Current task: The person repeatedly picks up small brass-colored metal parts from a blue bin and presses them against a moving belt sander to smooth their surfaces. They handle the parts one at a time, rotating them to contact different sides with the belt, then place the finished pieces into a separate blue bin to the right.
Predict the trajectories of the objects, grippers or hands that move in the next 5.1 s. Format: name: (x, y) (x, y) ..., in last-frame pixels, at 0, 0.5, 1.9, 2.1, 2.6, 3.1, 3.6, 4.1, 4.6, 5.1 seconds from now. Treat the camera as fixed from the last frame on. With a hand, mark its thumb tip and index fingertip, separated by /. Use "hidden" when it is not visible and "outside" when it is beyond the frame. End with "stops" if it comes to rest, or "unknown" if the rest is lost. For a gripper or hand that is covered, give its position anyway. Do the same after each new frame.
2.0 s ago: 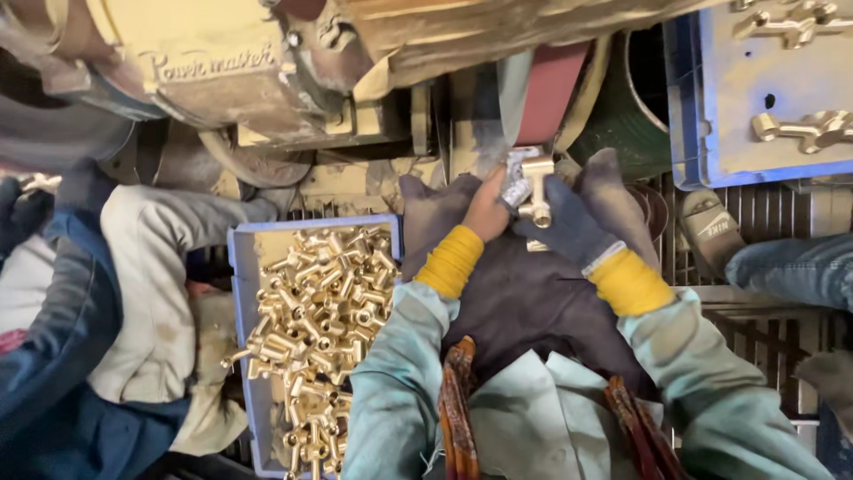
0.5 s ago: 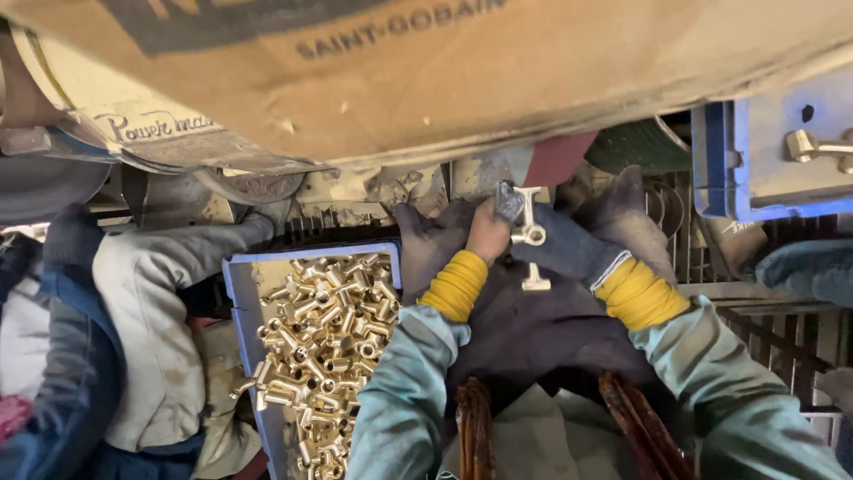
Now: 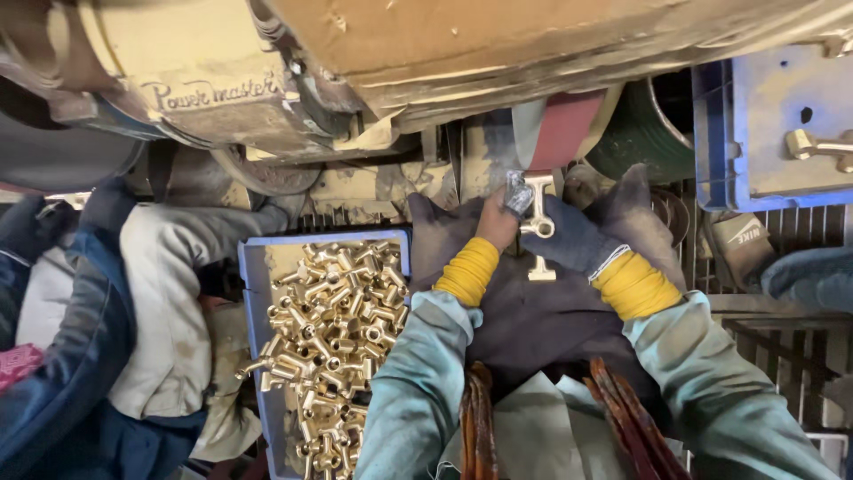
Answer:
brass faucet body: (540, 228) (596, 303) (543, 218) (543, 235) (537, 211) (572, 234) (561, 253) (549, 220) (542, 209) (542, 229)
small blue-grey cloth pad: (516, 193) (546, 257) (522, 189) (520, 204) (509, 179) (508, 199) (535, 269) (527, 196) (517, 180) (520, 202)
left hand: (525, 192)/(527, 180) (560, 274)/(564, 236) (522, 195)/(527, 181) (529, 199)/(528, 182) (512, 200)/(519, 189) (519, 217)/(521, 193) (535, 280)/(536, 251) (537, 210)/(542, 182) (520, 198)/(530, 188) (527, 197)/(524, 179)
right hand: (526, 239)/(531, 212) (578, 301)/(575, 244) (526, 227)/(528, 202) (526, 249)/(535, 212) (522, 207)/(517, 193) (547, 240)/(560, 207) (569, 298)/(588, 248) (531, 236)/(543, 203) (524, 215)/(517, 198) (525, 246)/(533, 212)

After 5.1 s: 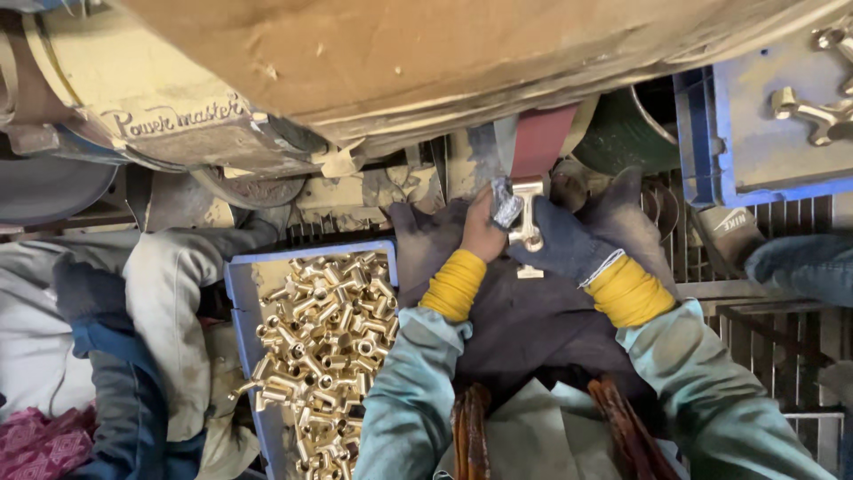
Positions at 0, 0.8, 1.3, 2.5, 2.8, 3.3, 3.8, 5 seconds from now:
brass faucet body: (528, 231) (527, 226) (562, 299) (532, 230) (530, 236) (529, 221) (580, 307) (576, 139)
small blue-grey cloth pad: (504, 204) (502, 194) (532, 261) (508, 198) (506, 210) (503, 192) (523, 254) (529, 191)
left hand: (511, 198)/(507, 181) (508, 200)/(510, 184) (541, 267)/(539, 234) (510, 195)/(516, 183) (514, 202)/(510, 187) (504, 194)/(510, 180) (533, 263)/(546, 233) (536, 189)/(539, 183)
right hand: (511, 250)/(517, 215) (510, 245)/(516, 209) (555, 328)/(552, 279) (516, 245)/(516, 211) (518, 257)/(519, 214) (518, 234)/(515, 204) (567, 333)/(552, 294) (556, 148)/(554, 132)

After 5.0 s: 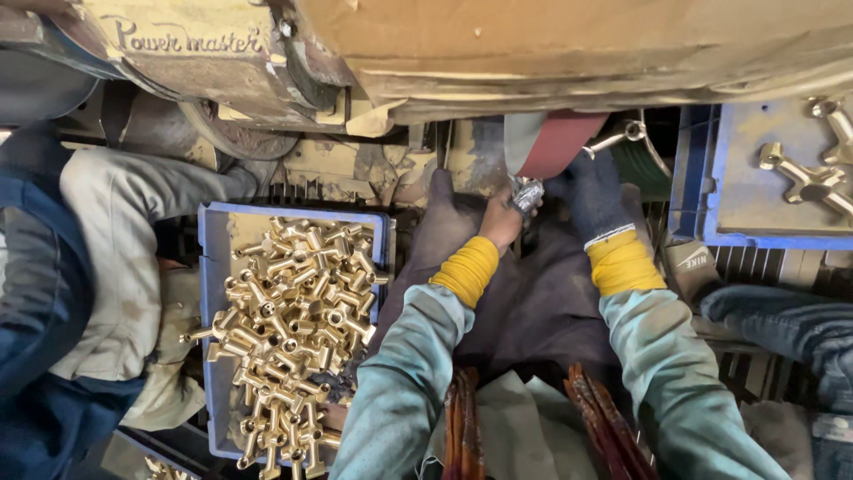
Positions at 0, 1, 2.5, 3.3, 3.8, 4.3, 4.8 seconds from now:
brass faucet body: (581, 153) (579, 254) (578, 164) (565, 200) (553, 315) (584, 187) (578, 150)
small blue-grey cloth pad: (525, 195) (499, 237) (519, 196) (511, 208) (511, 263) (517, 203) (522, 196)
left hand: (533, 195)/(537, 189) (505, 251)/(513, 212) (526, 195)/(528, 196) (501, 226)/(506, 190) (515, 292)/(531, 259) (523, 222)/(525, 195) (527, 194)/(531, 193)
right hand: (562, 158)/(563, 142) (560, 274)/(586, 222) (565, 164)/(559, 160) (595, 191)/(565, 184) (566, 295)/(521, 276) (576, 196)/(582, 172) (569, 142)/(562, 135)

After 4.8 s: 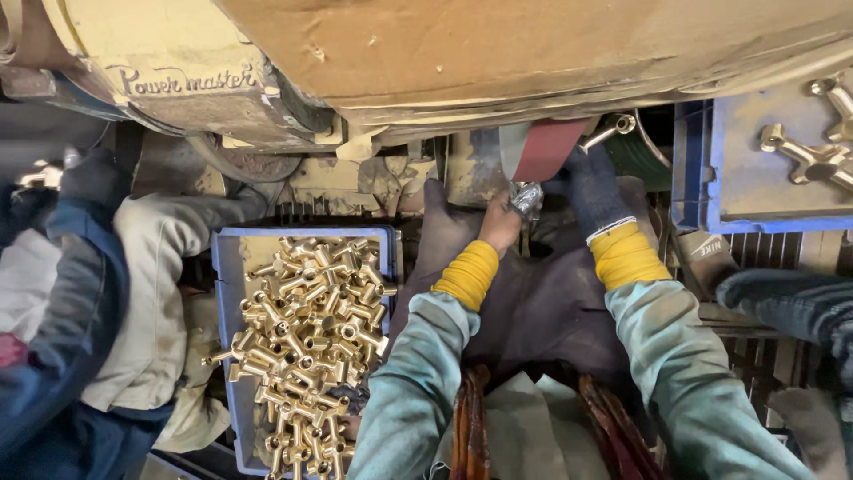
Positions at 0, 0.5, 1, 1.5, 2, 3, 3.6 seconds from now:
brass faucet body: (577, 149) (568, 177) (565, 199) (610, 273) (587, 199) (577, 161) (575, 195)
small blue-grey cloth pad: (525, 199) (511, 195) (503, 203) (506, 275) (518, 218) (523, 197) (515, 200)
left hand: (530, 197)/(534, 196) (519, 194)/(522, 190) (507, 224)/(510, 201) (519, 282)/(519, 269) (530, 236)/(529, 199) (529, 194)/(533, 193) (516, 222)/(521, 208)
right hand: (567, 143)/(559, 136) (538, 197)/(560, 168) (535, 229)/(551, 203) (637, 247)/(624, 248) (575, 212)/(583, 186) (545, 181)/(564, 152) (538, 228)/(547, 202)

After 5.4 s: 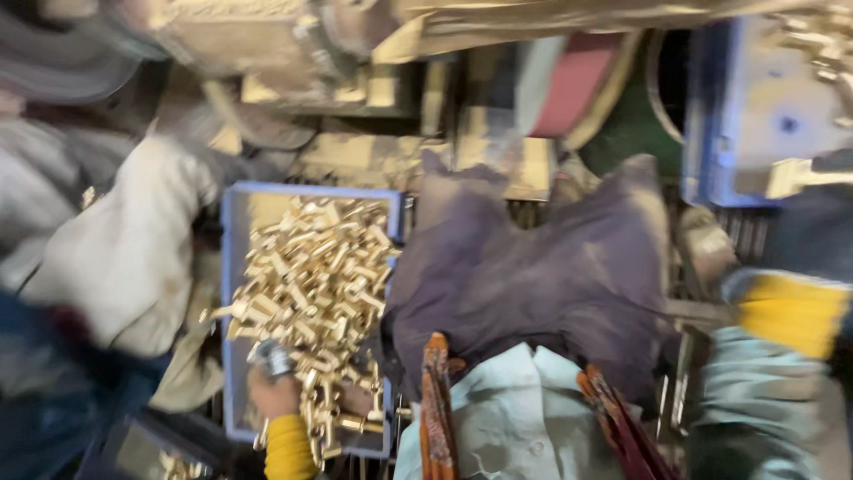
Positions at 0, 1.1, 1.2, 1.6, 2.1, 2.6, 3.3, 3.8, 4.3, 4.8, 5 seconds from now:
brass faucet body: hidden (538, 209) (537, 206) (538, 185) (533, 219) (531, 194) (553, 255) (538, 208) (535, 185) (533, 218) (529, 192)
small blue-grey cloth pad: (271, 360) (519, 178) (518, 177) (512, 159) (513, 189) (510, 170) (531, 219) (518, 176) (511, 160) (511, 189) (507, 165)
left hand: (297, 355)/(276, 346) (522, 179)/(529, 167) (520, 178)/(531, 166) (517, 177)/(526, 169) (524, 182)/(524, 170) (514, 173)/(522, 162) (541, 226)/(542, 200) (526, 178)/(531, 161) (511, 181)/(516, 167) (521, 181)/(523, 171) (507, 182)/(517, 170)
right hand: (769, 205)/(819, 177) (518, 217)/(523, 183) (519, 213)/(517, 192) (522, 180)/(514, 181) (515, 227)/(520, 193) (517, 198)/(511, 184) (545, 276)/(551, 231) (519, 222)/(531, 184) (523, 184)/(518, 177) (518, 229)/(525, 190) (518, 194)/(519, 168)

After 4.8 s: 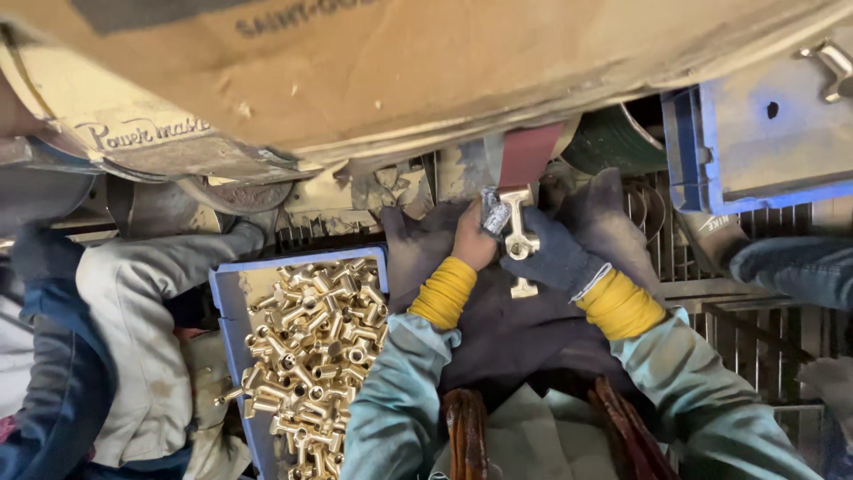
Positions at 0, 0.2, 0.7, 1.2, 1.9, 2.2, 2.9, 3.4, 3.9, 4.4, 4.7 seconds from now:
brass faucet body: (520, 243) (512, 215) (517, 231) (551, 255) (519, 228) (517, 220) (517, 237) (512, 213) (563, 306) (533, 241) (519, 233)
small blue-grey cloth pad: (493, 213) (485, 186) (489, 197) (493, 273) (495, 198) (495, 195) (494, 210) (487, 189) (507, 245) (500, 214) (496, 200)
left hand: (501, 204)/(502, 192) (489, 204)/(497, 189) (497, 204)/(499, 188) (504, 276)/(487, 247) (505, 207)/(502, 186) (496, 200)/(506, 177) (501, 205)/(496, 185) (485, 198)/(495, 181) (521, 261)/(522, 221) (520, 233)/(519, 202) (503, 200)/(505, 180)
right hand: (505, 261)/(505, 220) (499, 226)/(496, 196) (502, 251)/(504, 210) (538, 304)/(552, 246) (500, 248)/(515, 202) (501, 236)/(497, 218) (501, 253)/(503, 225) (499, 229)/(495, 209) (538, 307)/(534, 265) (514, 266)/(532, 216) (501, 256)/(511, 210)

